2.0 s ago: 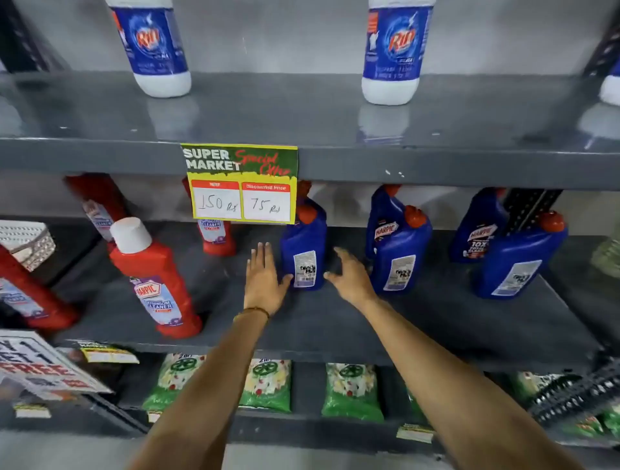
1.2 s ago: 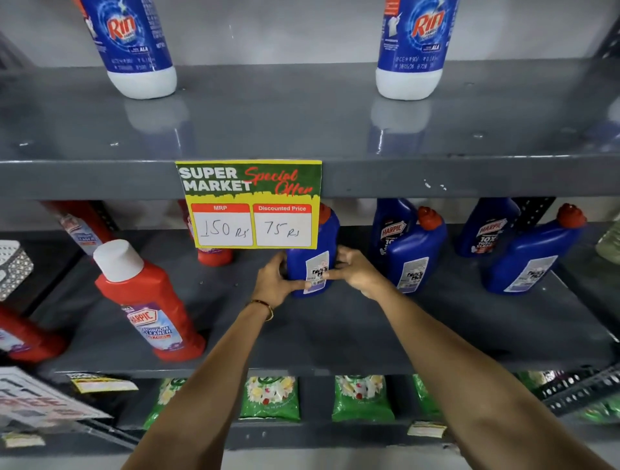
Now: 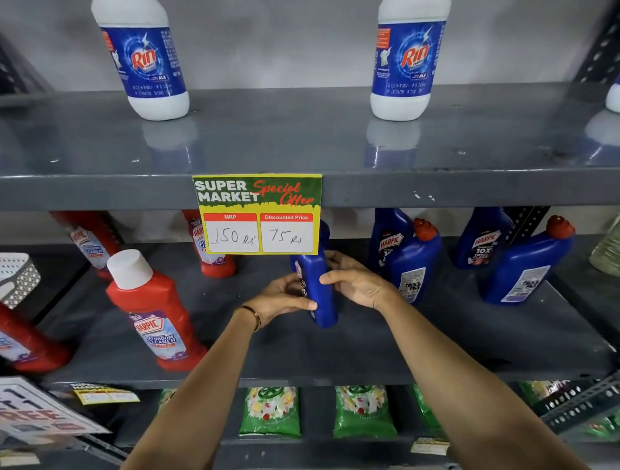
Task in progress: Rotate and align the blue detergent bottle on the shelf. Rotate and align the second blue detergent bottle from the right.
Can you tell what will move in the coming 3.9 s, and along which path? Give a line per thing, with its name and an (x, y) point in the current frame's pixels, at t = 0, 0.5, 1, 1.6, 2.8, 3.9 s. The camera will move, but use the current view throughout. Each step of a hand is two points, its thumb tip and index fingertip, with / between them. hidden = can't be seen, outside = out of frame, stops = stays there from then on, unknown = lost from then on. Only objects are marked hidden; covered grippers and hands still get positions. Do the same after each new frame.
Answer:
blue Harpic bottle: (318, 278) (305, 273) (303, 277) (299, 274) stops
left hand: (315, 309)/(319, 283) (321, 299)/(286, 278) (321, 304)/(287, 287) (338, 320)/(318, 313) (417, 290)/(394, 279) (422, 294)/(397, 281)
right hand: (319, 283)/(313, 258) (313, 282)/(312, 258) (313, 289)/(312, 263) (371, 316)/(377, 299) (408, 279)/(408, 256) (434, 271)/(420, 255)

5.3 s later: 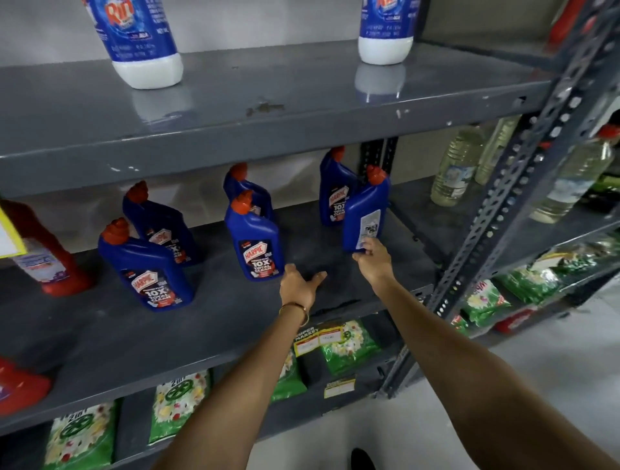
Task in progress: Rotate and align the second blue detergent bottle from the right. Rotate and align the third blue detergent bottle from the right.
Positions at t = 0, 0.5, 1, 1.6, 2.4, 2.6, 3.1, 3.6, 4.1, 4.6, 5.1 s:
blue Harpic bottle: (365, 212) (366, 211) (364, 210) (371, 202) (364, 211) (363, 212) (359, 213) (357, 215) (365, 226) (380, 242) (385, 249)
left hand: (324, 271)/(297, 267) (361, 239)/(340, 224) (366, 235)/(347, 222) (362, 228)/(349, 220) (372, 237)/(344, 230) (366, 238)/(341, 231) (367, 243)/(342, 239) (357, 245)/(343, 241) (363, 258)/(350, 254) (376, 277)/(358, 272) (379, 284)/(363, 279)
right hand: (353, 255)/(360, 241) (370, 233)/(381, 210) (368, 225)/(369, 209) (362, 213)/(365, 190) (372, 218)/(368, 206) (372, 220)/(367, 205) (374, 237)/(367, 224) (370, 242)/(369, 232) (377, 252)/(375, 245) (391, 270)/(388, 262) (397, 276)/(394, 267)

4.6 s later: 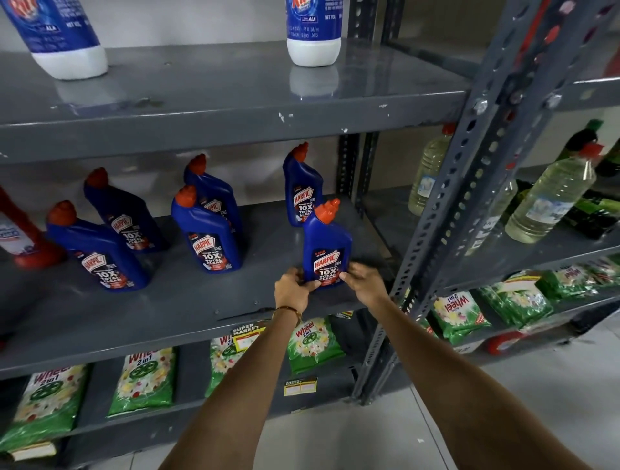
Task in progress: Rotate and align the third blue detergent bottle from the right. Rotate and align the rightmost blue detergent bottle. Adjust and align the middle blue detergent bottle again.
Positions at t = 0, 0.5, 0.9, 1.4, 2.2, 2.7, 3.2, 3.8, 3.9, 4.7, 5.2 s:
blue Harpic bottle: (205, 233) (205, 233) (205, 233) (205, 233) (206, 234) (209, 235) (210, 257) (212, 271) stops
left hand: (320, 282)/(306, 275) (322, 289)/(309, 283) (314, 291)/(302, 283) (253, 295)/(242, 292) (195, 269)/(181, 255) (204, 265)/(201, 253) (203, 290)/(199, 277) (206, 305)/(201, 289) (205, 304)/(201, 289) (107, 325)/(107, 316) (83, 292)/(81, 285)
right hand: (340, 276)/(340, 268) (343, 283)/(344, 273) (341, 289)/(347, 272) (333, 295)/(353, 289) (223, 266)/(241, 251) (230, 261)/(238, 249) (233, 284)/(242, 268) (236, 299)/(242, 283) (236, 299)/(243, 283) (194, 335)/(202, 325) (134, 288)/(154, 274)

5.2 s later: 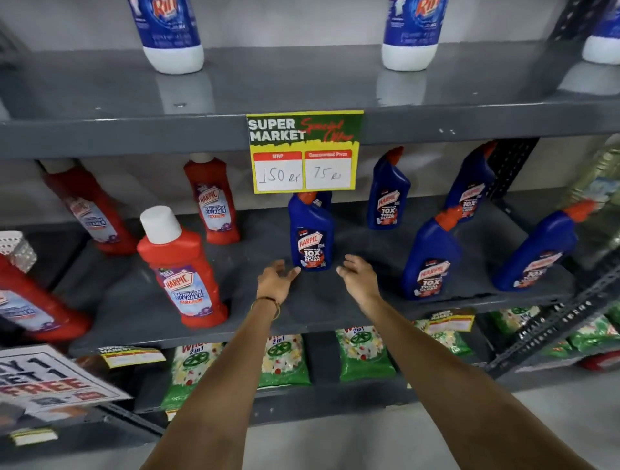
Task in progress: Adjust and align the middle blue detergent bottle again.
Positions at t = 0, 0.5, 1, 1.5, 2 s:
blue Harpic bottle: (311, 232) (312, 232) (322, 252) (328, 265) (329, 266)
left hand: (300, 267)/(283, 261) (306, 263)/(299, 250) (314, 283)/(303, 271) (318, 297)/(306, 285) (318, 297)/(307, 286)
right hand: (339, 267)/(345, 256) (324, 254)/(326, 244) (337, 276)/(340, 264) (343, 290)/(344, 278) (345, 292)/(345, 279)

